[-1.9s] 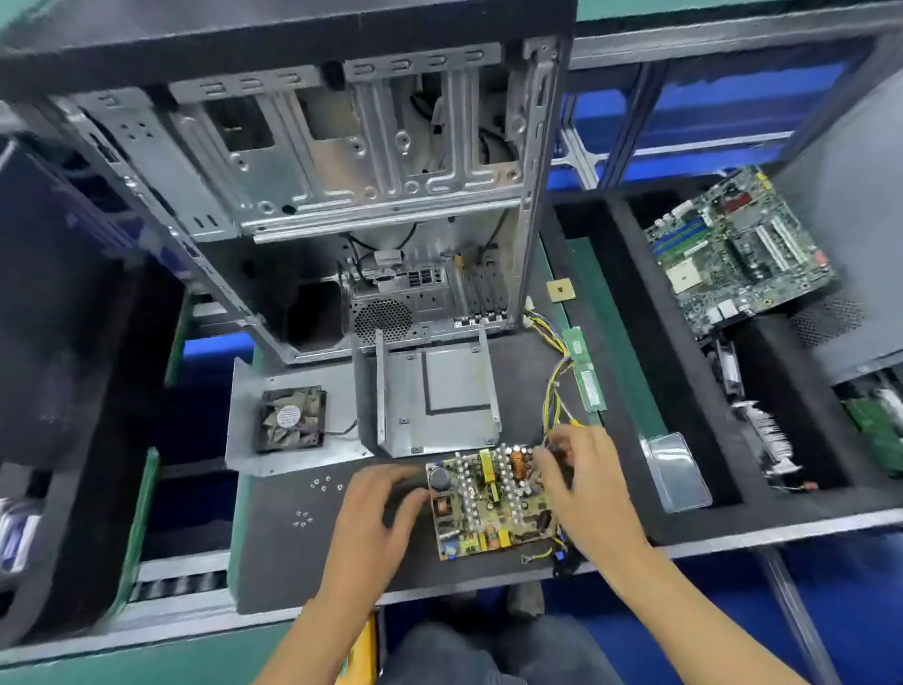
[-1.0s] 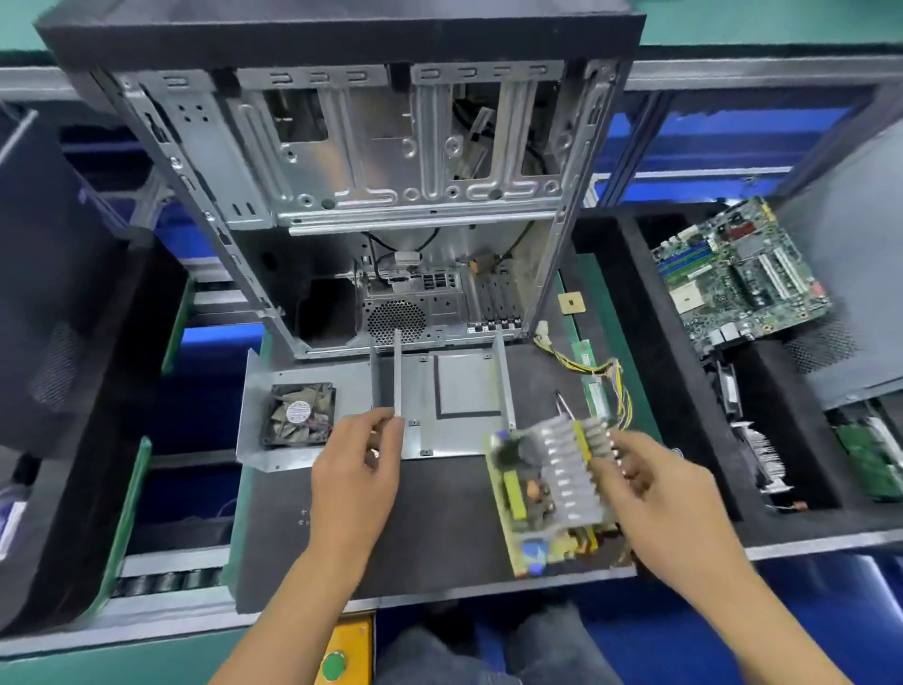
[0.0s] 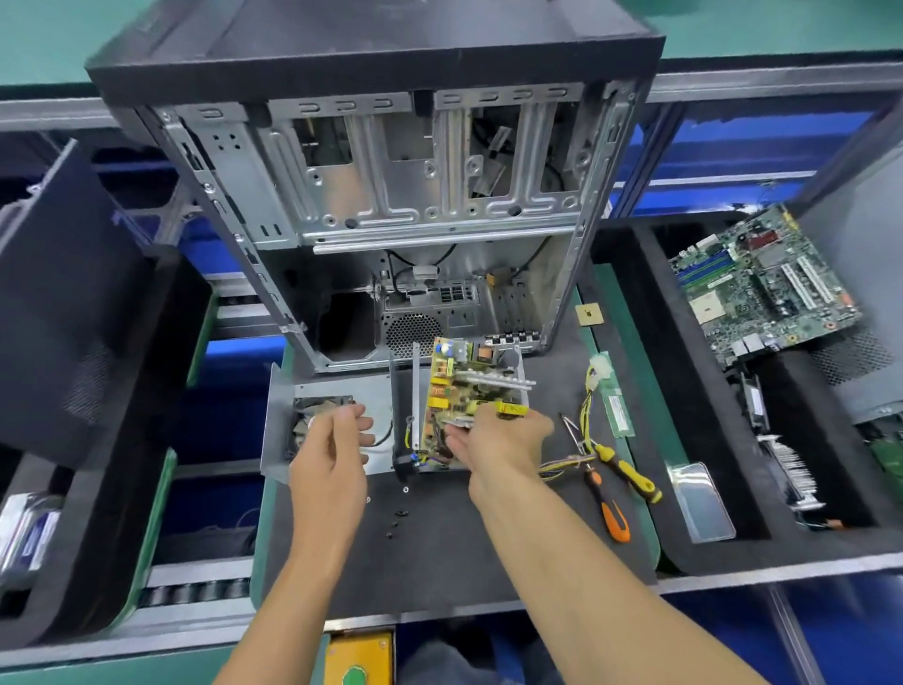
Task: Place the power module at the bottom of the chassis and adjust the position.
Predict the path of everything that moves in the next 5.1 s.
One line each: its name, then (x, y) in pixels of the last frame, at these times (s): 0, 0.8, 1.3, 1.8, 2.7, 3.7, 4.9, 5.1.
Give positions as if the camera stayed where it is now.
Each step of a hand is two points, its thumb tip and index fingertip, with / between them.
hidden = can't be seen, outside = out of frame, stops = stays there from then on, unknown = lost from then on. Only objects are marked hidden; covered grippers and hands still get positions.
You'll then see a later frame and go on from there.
power supply circuit board with wires: (473, 398) (461, 419) (480, 412) (487, 416) (497, 414) (516, 429) (496, 451) (499, 450)
metal power supply base tray: (466, 414) (466, 414) (466, 414) (489, 409) (496, 412) (516, 434) (506, 457) (508, 455)
left hand: (338, 411)/(366, 407) (416, 487)/(399, 350) (436, 471)/(424, 339) (450, 479)/(436, 351) (449, 467)/(443, 380) (504, 480)/(471, 452) (540, 515)/(509, 509) (546, 510)/(509, 509)
right hand: (485, 414)/(514, 409) (497, 425)/(471, 410) (534, 430)/(511, 421) (527, 423)/(505, 407) (463, 461)/(475, 435) (584, 397)/(576, 394) (549, 328)/(581, 330) (563, 326)/(568, 323)

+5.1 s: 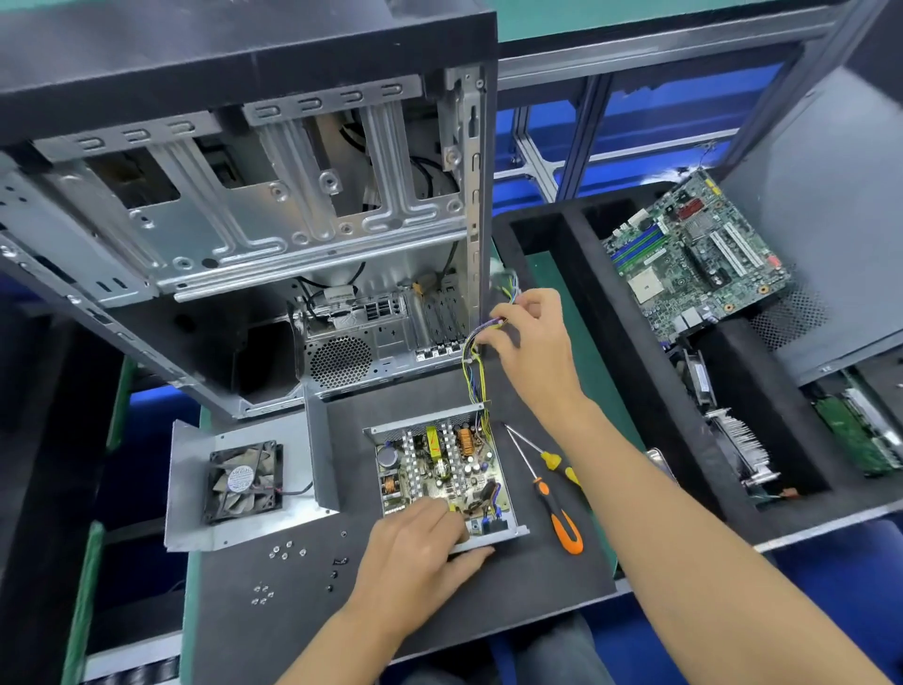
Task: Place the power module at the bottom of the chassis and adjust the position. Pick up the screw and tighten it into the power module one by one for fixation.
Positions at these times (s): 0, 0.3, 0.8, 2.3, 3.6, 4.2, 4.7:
bunch of small silver screws: (285, 551) (285, 551) (285, 551) (285, 551) (251, 592) (370, 498) (413, 479)
left hand: (484, 539)/(446, 543) (486, 538)/(449, 542) (504, 535)/(473, 511) (214, 575)/(225, 562) (217, 554)/(239, 549) (300, 470)/(383, 475) (327, 448)/(422, 461)
right hand: (487, 332)/(493, 328) (500, 308)/(512, 283) (517, 347)/(519, 339) (332, 575)/(323, 561) (284, 550)/(272, 537) (400, 464)/(370, 449) (410, 500)/(410, 485)

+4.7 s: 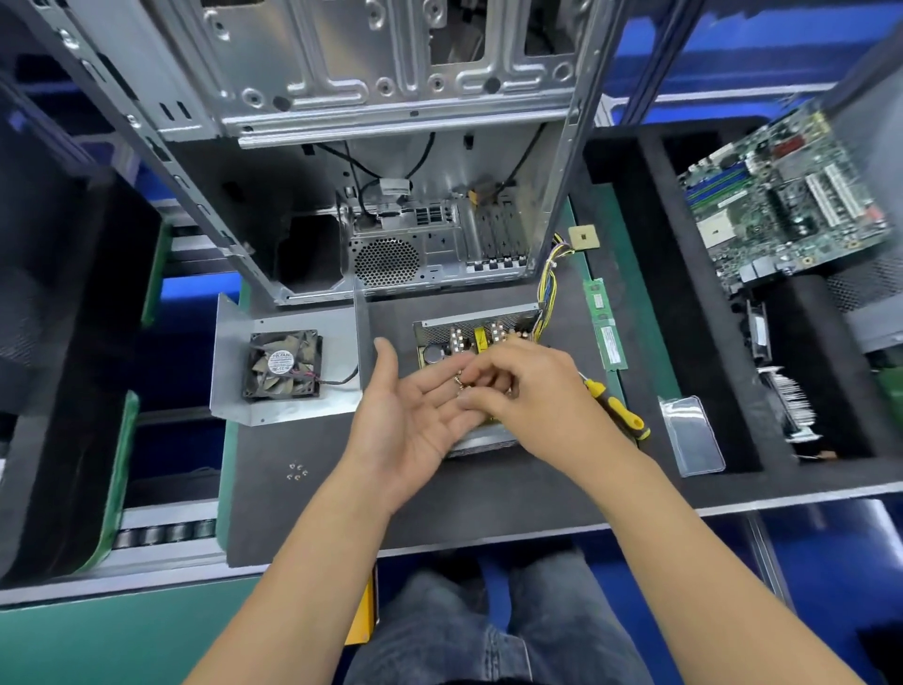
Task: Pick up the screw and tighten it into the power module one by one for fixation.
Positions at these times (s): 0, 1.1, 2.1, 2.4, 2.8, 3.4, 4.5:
orange-handled screwdriver: (596, 446) (596, 446) (596, 446) (596, 446) (596, 446) (618, 398) (659, 355)
left hand: (383, 334)/(474, 365) (382, 325)/(488, 360) (444, 354)/(470, 367) (484, 368)/(494, 380) (510, 367)/(518, 377) (476, 366)/(481, 358) (447, 367)/(452, 360)
right hand: (462, 397)/(464, 382) (464, 391)/(470, 378) (487, 369)/(475, 370) (502, 361)/(491, 359) (519, 366)/(523, 338) (625, 410)/(615, 399) (647, 351)/(640, 351)

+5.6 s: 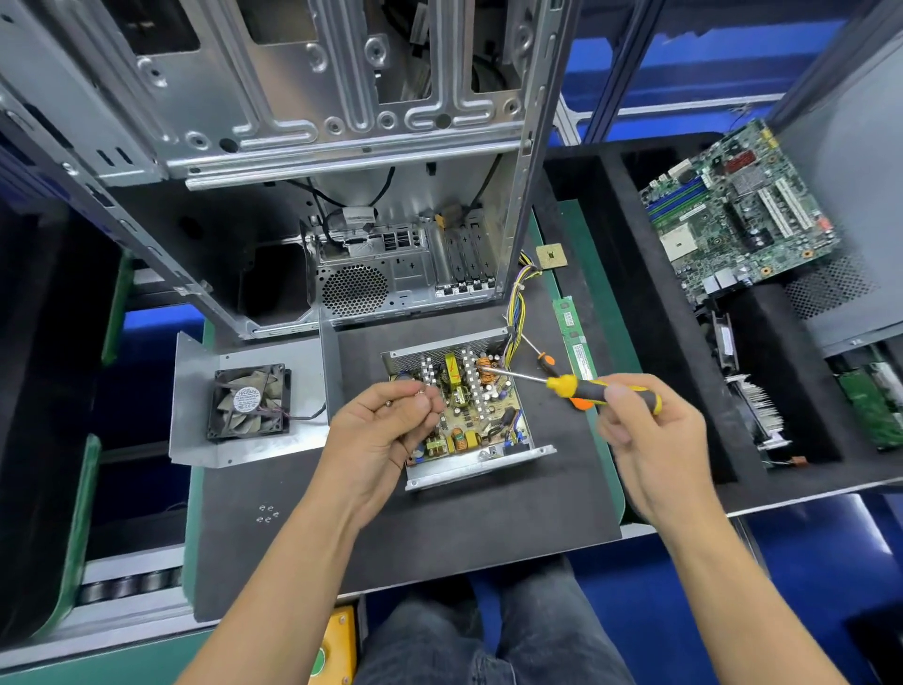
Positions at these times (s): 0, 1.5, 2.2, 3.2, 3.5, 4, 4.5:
yellow and black screwdriver: (595, 391) (554, 379) (578, 382) (547, 388) (538, 393) (531, 407) (516, 417)
left hand: (425, 405)/(422, 387) (460, 416)/(451, 384) (511, 483)/(469, 479) (504, 490)/(482, 459) stops
right hand: (604, 387)/(597, 392) (551, 352)/(540, 377) (559, 366)/(562, 400) (514, 394)/(536, 409) (506, 400)/(530, 413) (501, 424)/(520, 400) (503, 414)/(510, 406)

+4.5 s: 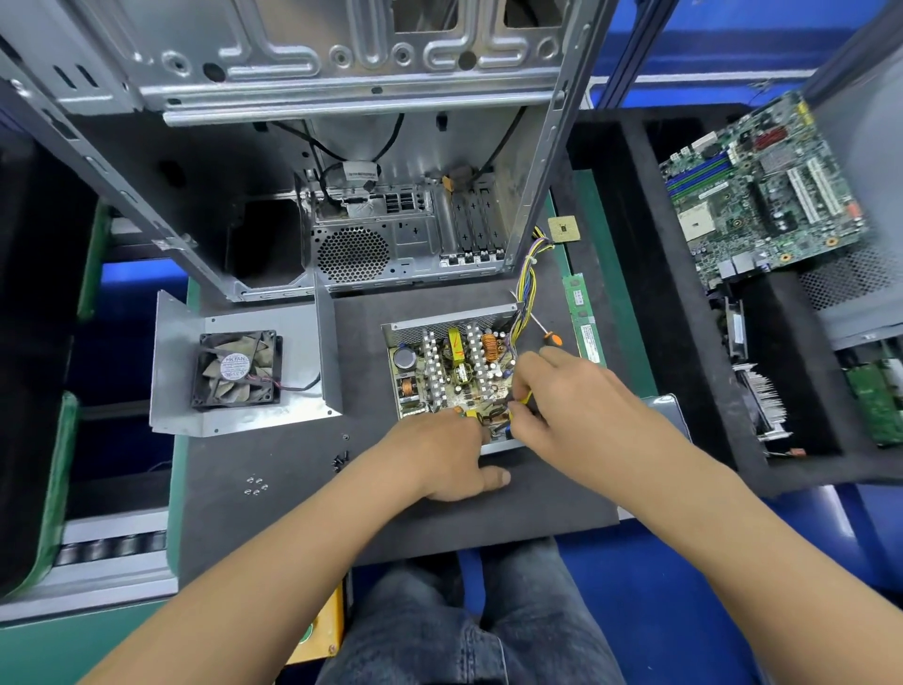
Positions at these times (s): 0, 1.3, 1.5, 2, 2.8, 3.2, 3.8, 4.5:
left hand: (508, 469)/(483, 439) (509, 466)/(473, 444) (511, 465)/(475, 444) (512, 466)/(471, 447) (515, 465)/(470, 454) (515, 466)/(467, 459) (516, 468)/(461, 463) (503, 460)/(476, 432)
right hand: (510, 396)/(518, 388) (535, 417)/(509, 393) (523, 422)/(507, 399) (537, 427)/(508, 397) (519, 421)/(507, 396) (538, 404)/(520, 394) (543, 412)/(523, 404) (541, 399)/(525, 393)

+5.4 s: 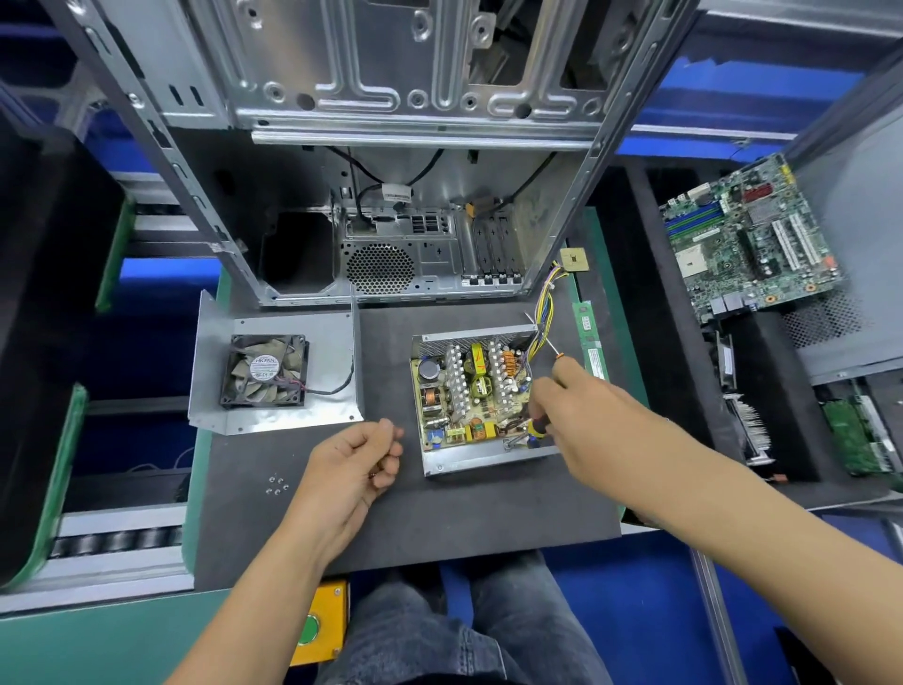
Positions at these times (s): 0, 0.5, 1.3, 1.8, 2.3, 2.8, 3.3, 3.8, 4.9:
yellow and black screwdriver: (536, 425) (533, 424) (528, 411) (520, 418) (520, 418) (514, 418) (505, 409) (492, 392) (481, 447)
left hand: (390, 427)/(404, 436) (394, 432)/(401, 428) (405, 437)/(414, 426) (403, 435)/(411, 424) (398, 433)/(404, 420) (396, 438)/(403, 426) (393, 440)/(399, 425) (392, 444)/(397, 420) (449, 499)/(421, 433)
right hand: (553, 421)/(539, 407) (515, 427)/(520, 414) (524, 389)/(530, 409) (517, 397)/(520, 414) (521, 396)/(519, 416) (508, 393)/(510, 415) (490, 404)/(496, 403) (473, 382)/(485, 398) (450, 451)/(457, 440)

